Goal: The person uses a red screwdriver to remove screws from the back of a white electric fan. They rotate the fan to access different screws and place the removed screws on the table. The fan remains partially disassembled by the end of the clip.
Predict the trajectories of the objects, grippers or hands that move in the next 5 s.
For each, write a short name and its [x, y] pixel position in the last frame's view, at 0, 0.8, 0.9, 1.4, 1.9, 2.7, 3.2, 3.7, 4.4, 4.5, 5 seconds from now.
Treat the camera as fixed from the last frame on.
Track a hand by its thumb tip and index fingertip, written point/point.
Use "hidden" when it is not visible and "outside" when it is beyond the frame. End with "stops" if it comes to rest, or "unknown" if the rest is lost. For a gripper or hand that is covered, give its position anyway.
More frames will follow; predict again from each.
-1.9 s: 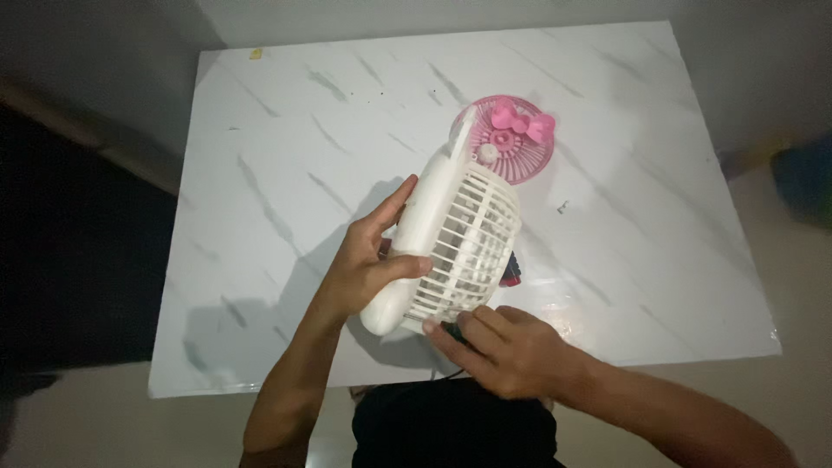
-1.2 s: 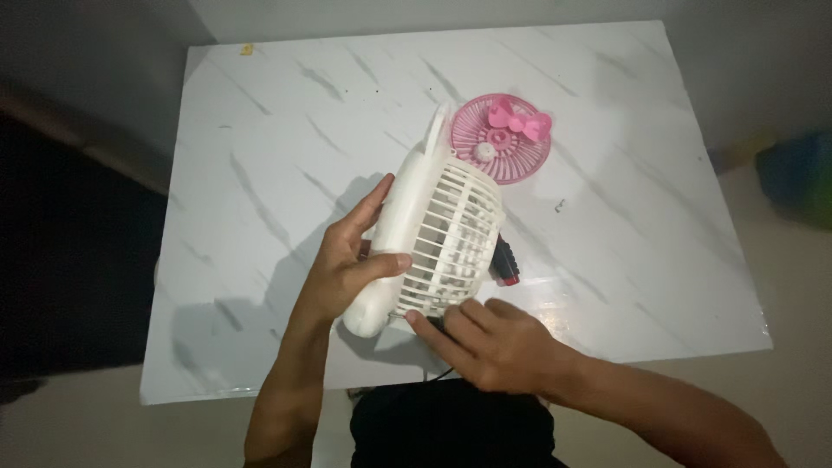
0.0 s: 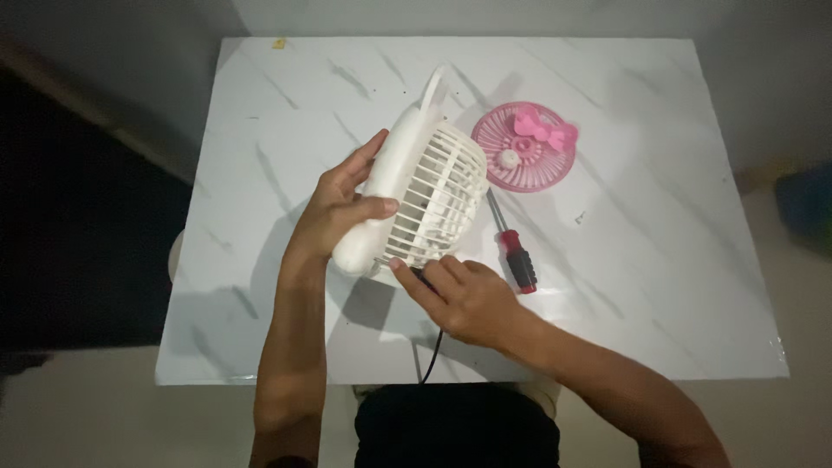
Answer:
white electric fan: [416, 189] [418, 187] [423, 186] [439, 197] [444, 182] [443, 182] [444, 177] [438, 181] stops
small blue screwdriver: [420, 274] [432, 270] [434, 269] [442, 266] [440, 251] [422, 259] [428, 256] [415, 249] [417, 252] [421, 250] [405, 249]
left hand: [392, 208]/[384, 135] [390, 194]/[380, 128] [391, 193]/[377, 148] [396, 231]/[377, 162] [381, 217]/[375, 173] [380, 225]/[374, 181] [367, 222]/[373, 180] [356, 222]/[368, 179] [360, 222]/[370, 179] [358, 223]/[370, 179] [353, 225]/[366, 180]
right hand: [424, 281]/[394, 259] [430, 276]/[402, 254] [419, 278]/[407, 253] [422, 271]/[416, 248] [447, 261]/[450, 274] [421, 282]/[417, 266] [413, 275]/[429, 235] [438, 261]/[444, 242] [416, 273]/[411, 246] [429, 266]/[440, 238] [409, 265]/[405, 247]

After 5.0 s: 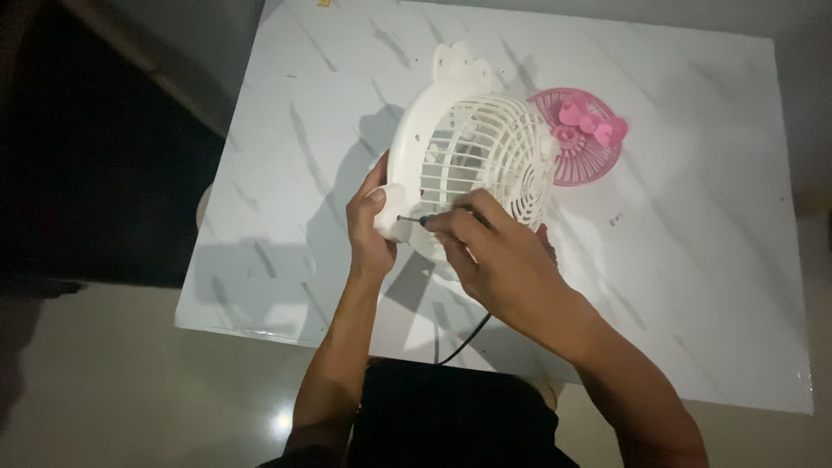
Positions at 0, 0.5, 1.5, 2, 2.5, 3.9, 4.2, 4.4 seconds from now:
white electric fan: [465, 159] [464, 159] [465, 160] [456, 169] [468, 163] [480, 166] [478, 165] [486, 168]
small blue screwdriver: [430, 222] [438, 224] [472, 244] [629, 258] [649, 235] [617, 228] stops
red and black screwdriver: [543, 237] [543, 237] [543, 237] [543, 237] [543, 237] [521, 294] [532, 303] [533, 298]
left hand: [379, 196]/[395, 152] [372, 195]/[386, 156] [363, 200]/[390, 159] [356, 198]/[384, 158] [375, 198]/[392, 157] [413, 217]/[411, 160] [432, 225]/[422, 164] [443, 223]/[436, 160]
right hand: [433, 240]/[430, 221] [431, 245]/[446, 217] [458, 256]/[465, 234] [617, 266]/[624, 254] [638, 234]/[643, 231] [530, 330]/[539, 291] [549, 324]/[545, 297] [543, 329]/[535, 303]

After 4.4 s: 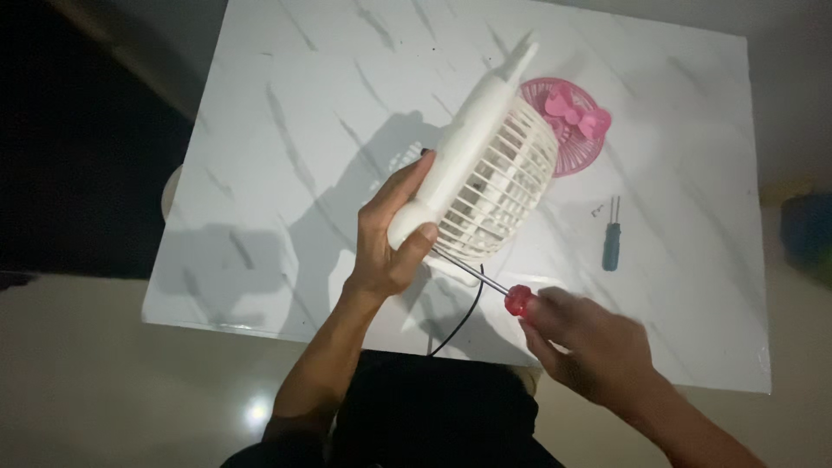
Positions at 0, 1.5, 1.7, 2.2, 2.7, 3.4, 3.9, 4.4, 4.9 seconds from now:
white electric fan: [478, 169] [475, 176] [468, 168] [462, 169] [461, 162] [455, 159] [443, 156] [439, 152] [434, 150]
red and black screwdriver: [520, 300] [514, 309] [506, 299] [495, 294] [498, 285] [505, 279] [500, 272] [503, 260] [496, 254]
left hand: [432, 226]/[425, 157] [422, 236]/[429, 175] [412, 218]/[415, 163] [402, 212]/[409, 153] [396, 207]/[402, 146] [398, 202]/[401, 142] [384, 198]/[387, 137] [381, 192]/[378, 133] [376, 193]/[373, 133]
right hand: [529, 331]/[522, 305] [532, 332]/[514, 286] [516, 339]/[519, 311] [508, 333]/[498, 295] [522, 313]/[505, 285] [527, 322]/[540, 268] [556, 285]/[575, 246] [542, 295]/[574, 257] [554, 274]/[565, 232]

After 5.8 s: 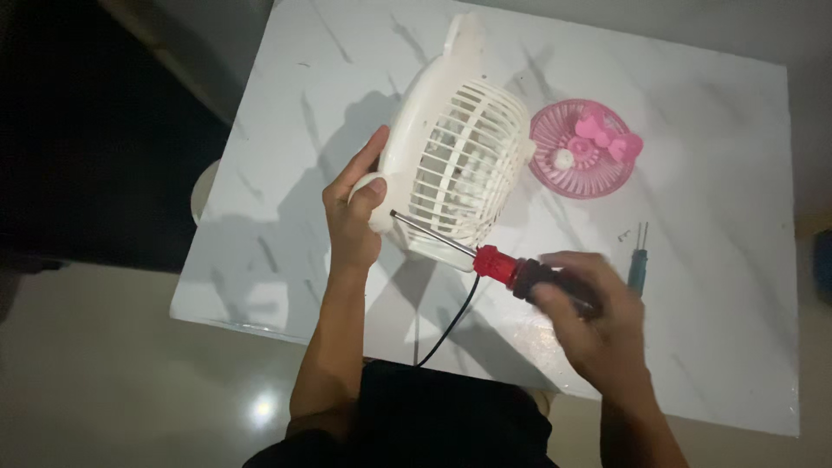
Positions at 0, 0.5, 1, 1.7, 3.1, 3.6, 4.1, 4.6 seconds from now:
white electric fan: [450, 156] [449, 155] [444, 154] [457, 154] [462, 160] [467, 164] stops
red and black screwdriver: hidden hidden hidden hidden [672, 281] [656, 303] [689, 295] [689, 295]
small metal screw: hidden hidden hidden hidden [577, 206] [578, 240] hidden hidden
right hand: [538, 288]/[548, 255] [534, 298]/[576, 257] [526, 291]/[548, 235] [518, 294]/[547, 251] [663, 319]/[675, 313] [594, 334]/[621, 340] [555, 246]/[568, 231] [602, 237]/[600, 235]

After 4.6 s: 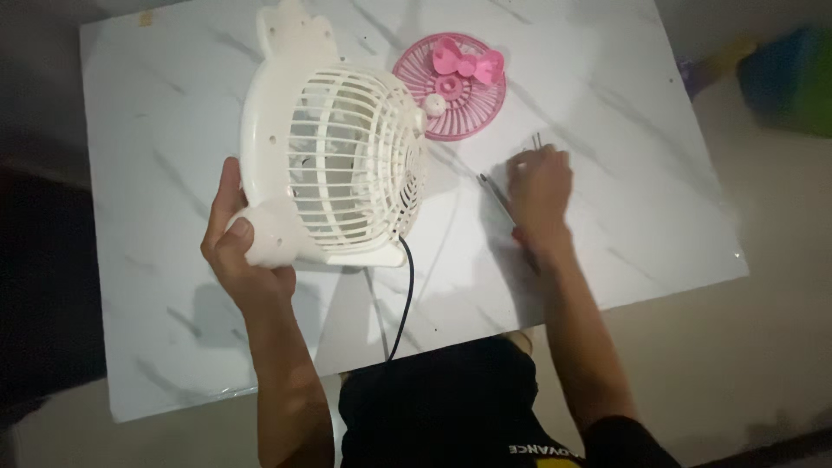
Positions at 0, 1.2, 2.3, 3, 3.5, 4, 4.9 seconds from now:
white electric fan: [330, 156] [333, 155] [346, 186] [352, 179] [356, 189] [356, 181] [356, 180]
red and black screwdriver: [516, 230] [485, 243] [377, 201] [405, 191] [420, 220] [414, 203] [415, 226]
left hand: [245, 223]/[235, 167] [225, 194]/[238, 137] [326, 182]/[339, 163] [344, 162]/[367, 164] [356, 167]/[375, 172] [352, 163]/[372, 172] [366, 161]/[373, 156]
right hand: [513, 166]/[512, 164] [524, 237]/[522, 218] [468, 264]/[458, 233] [448, 271]/[448, 231] [462, 249]/[433, 244] [464, 266]/[464, 220] [480, 234]/[439, 238]

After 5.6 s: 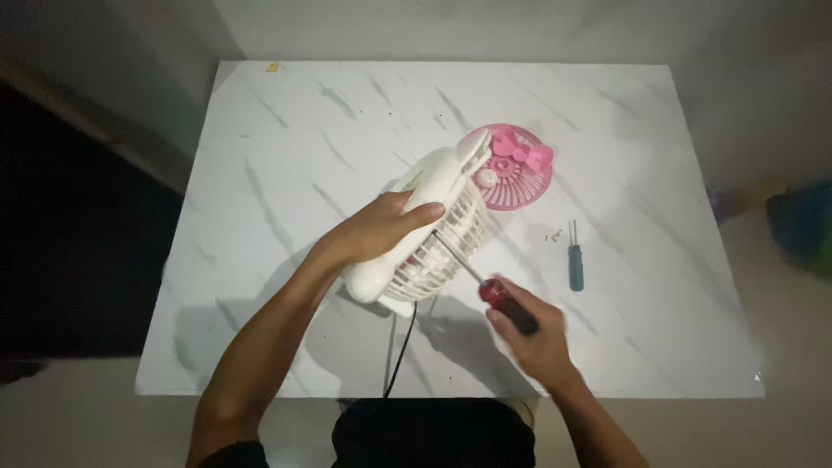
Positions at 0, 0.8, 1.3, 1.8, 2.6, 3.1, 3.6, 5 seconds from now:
white electric fan: [422, 229] [418, 223] [421, 220] [418, 221] [407, 217] [392, 205] [385, 198] [415, 216]
red and black screwdriver: [494, 292] [492, 288] [496, 289] [491, 291] [475, 289] [466, 266] [469, 263] [490, 288]
left hand: [441, 210]/[439, 209] [439, 208]/[439, 196] [431, 236]/[427, 199] [425, 239]/[428, 198] [409, 217]/[417, 188] [381, 195]/[392, 180] [367, 185]/[377, 175] [424, 220]/[428, 201]
right hand: [493, 307]/[483, 282] [523, 293]/[492, 278] [506, 311]/[503, 276] [516, 311]/[502, 287] [481, 324]/[501, 303] [472, 305]/[498, 276] [476, 299]/[497, 266] [497, 314]/[514, 273]

